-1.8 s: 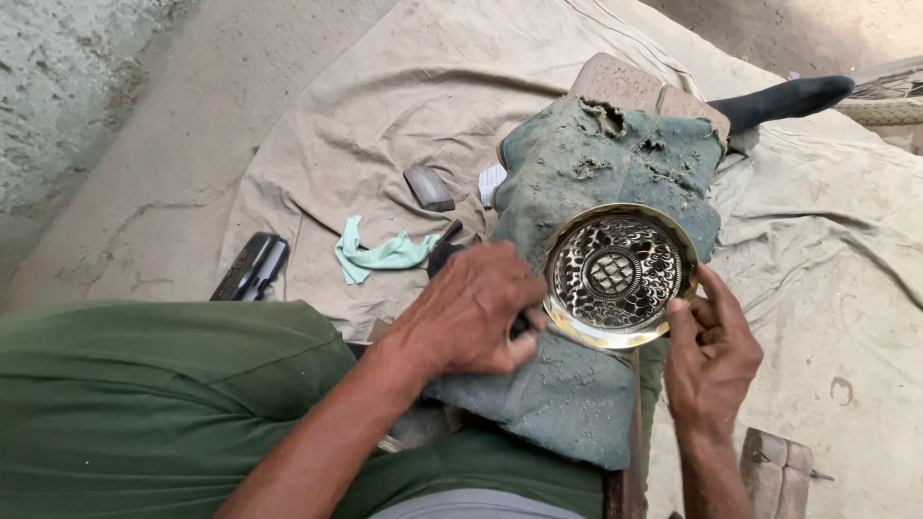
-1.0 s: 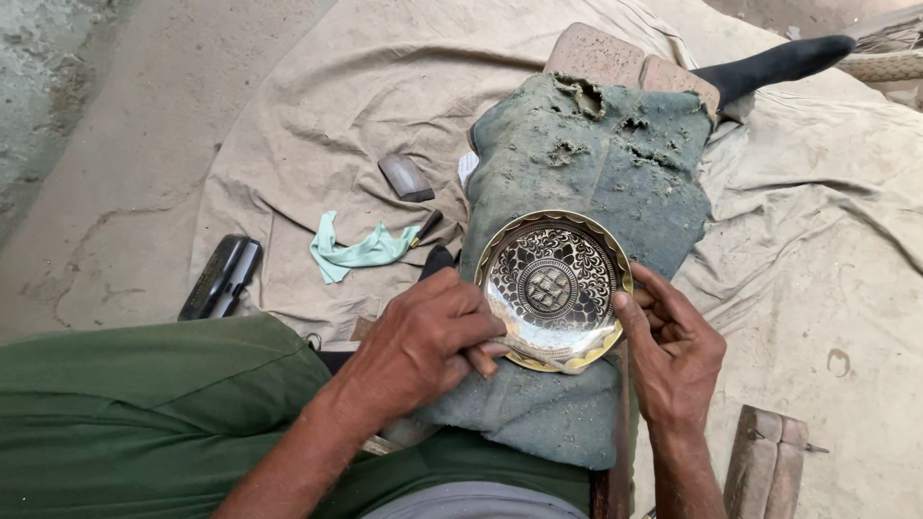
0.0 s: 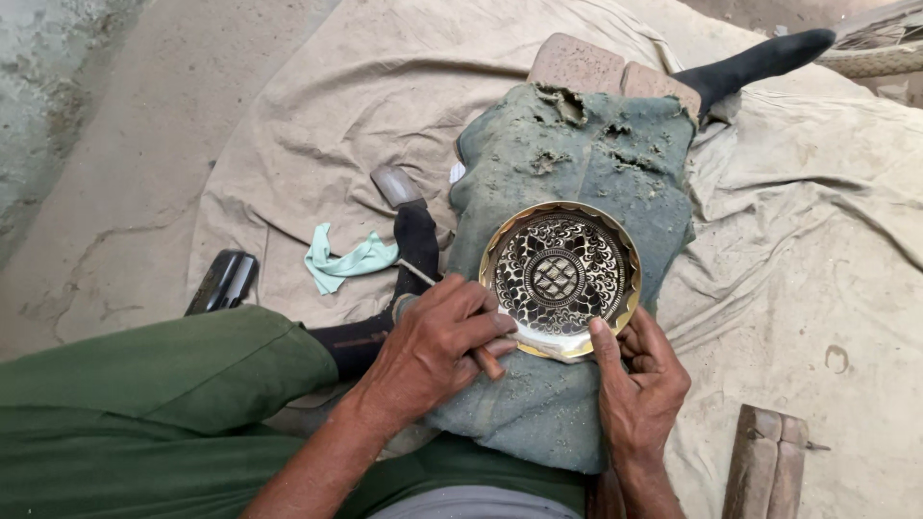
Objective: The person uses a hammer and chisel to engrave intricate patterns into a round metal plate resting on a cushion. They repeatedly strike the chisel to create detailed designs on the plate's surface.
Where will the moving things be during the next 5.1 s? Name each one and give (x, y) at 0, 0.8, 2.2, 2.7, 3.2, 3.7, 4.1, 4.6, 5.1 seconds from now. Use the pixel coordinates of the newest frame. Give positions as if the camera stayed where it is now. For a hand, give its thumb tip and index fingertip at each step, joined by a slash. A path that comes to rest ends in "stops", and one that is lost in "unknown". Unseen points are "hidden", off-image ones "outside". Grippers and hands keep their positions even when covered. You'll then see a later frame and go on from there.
round engraved brass plate: (558, 280) (570, 271) (563, 302) (552, 309) (553, 280) (559, 273) (557, 286) (550, 283) (548, 288)
small brown chisel: (486, 360) (512, 376) (464, 269) (453, 277) (469, 277) (472, 277) (476, 292) (467, 296) (440, 290)
thin beige rope: (522, 340) (549, 354) (551, 287) (544, 301) (546, 273) (546, 283) (550, 300) (542, 311) (524, 319)
left hand: (511, 354)/(511, 322) (530, 381)/(531, 330) (504, 291)/(492, 235) (496, 299)/(489, 266) (494, 265)/(483, 253) (494, 258)/(488, 246) (494, 264)/(485, 267) (483, 275)/(475, 261) (480, 305)/(473, 222)
right hand: (597, 324)/(619, 292) (599, 368)/(616, 354) (618, 317)/(647, 273) (616, 323)/(635, 285) (630, 283)/(660, 248) (606, 212)/(620, 168) (613, 195)/(609, 169) (600, 244)/(612, 193) (566, 350)/(580, 306)

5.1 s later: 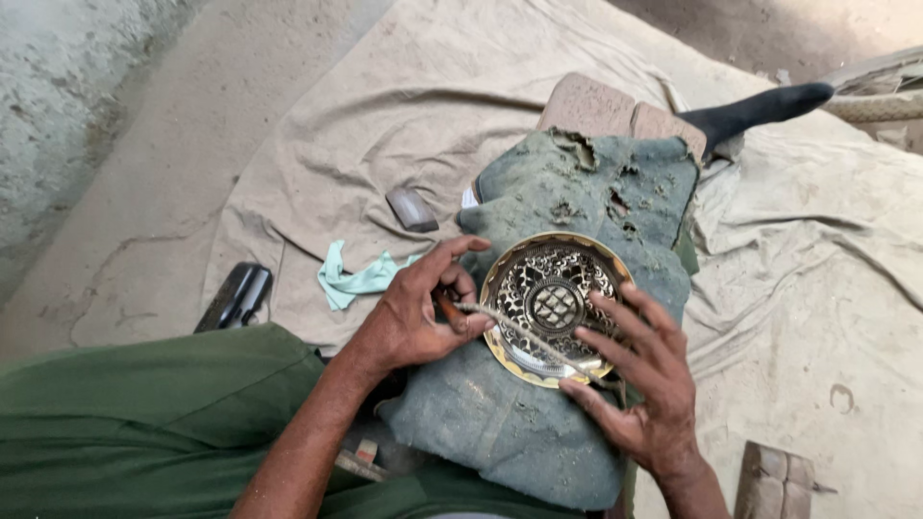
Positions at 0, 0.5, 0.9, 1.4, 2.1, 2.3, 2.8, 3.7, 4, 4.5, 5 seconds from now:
small brown chisel: (448, 307) (471, 258) (478, 267) (492, 288) (478, 324) (461, 321) (437, 299) (521, 302) (540, 315) (544, 306) (544, 308)
thin beige rope: (534, 339) (548, 312) (554, 302) (555, 308) stops
wooden stick mallet: (620, 497) (620, 497) (620, 497) (620, 497) hidden hidden hidden (777, 432) (770, 445) (713, 261) (681, 282)
left hand: (488, 324)/(484, 242) (511, 280)/(493, 214) (523, 296)/(511, 243) (516, 286)/(511, 245) (469, 345)/(486, 315) (490, 335)/(492, 309) (468, 318)/(467, 292) (528, 336)/(527, 292) (542, 351)/(545, 293) (546, 343)/(539, 283) (545, 346)/(537, 287)
right hand: (571, 373)/(586, 329) (595, 356)/(603, 332) (623, 335)/(623, 319) (615, 360)/(625, 335) (666, 441)/(678, 402) (600, 468)/(636, 408) (481, 446)/(530, 364) (690, 468)/(691, 436) (689, 462)/(726, 442) (732, 367)/(739, 329) (741, 350)/(723, 297)

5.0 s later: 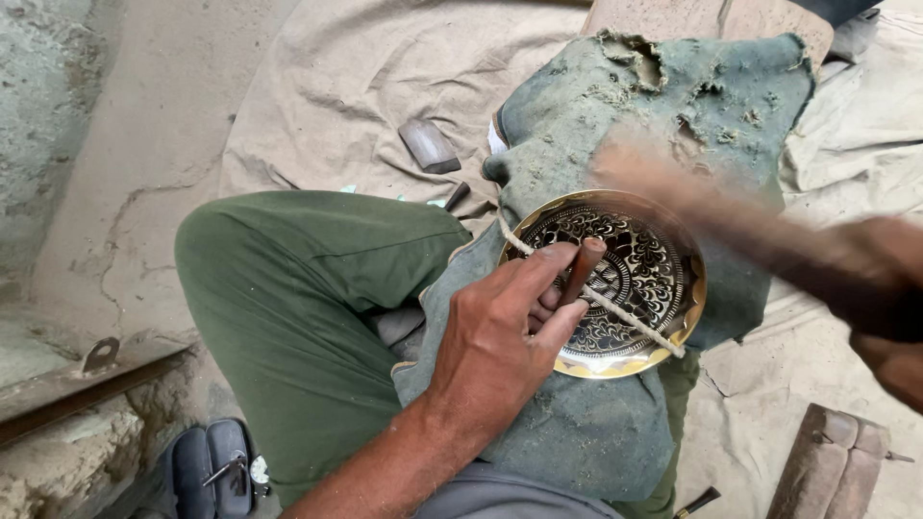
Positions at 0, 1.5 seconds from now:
wooden stick mallet: (757, 235) (692, 250)
right hand: (823, 313)/(809, 249) (792, 287)/(794, 242)

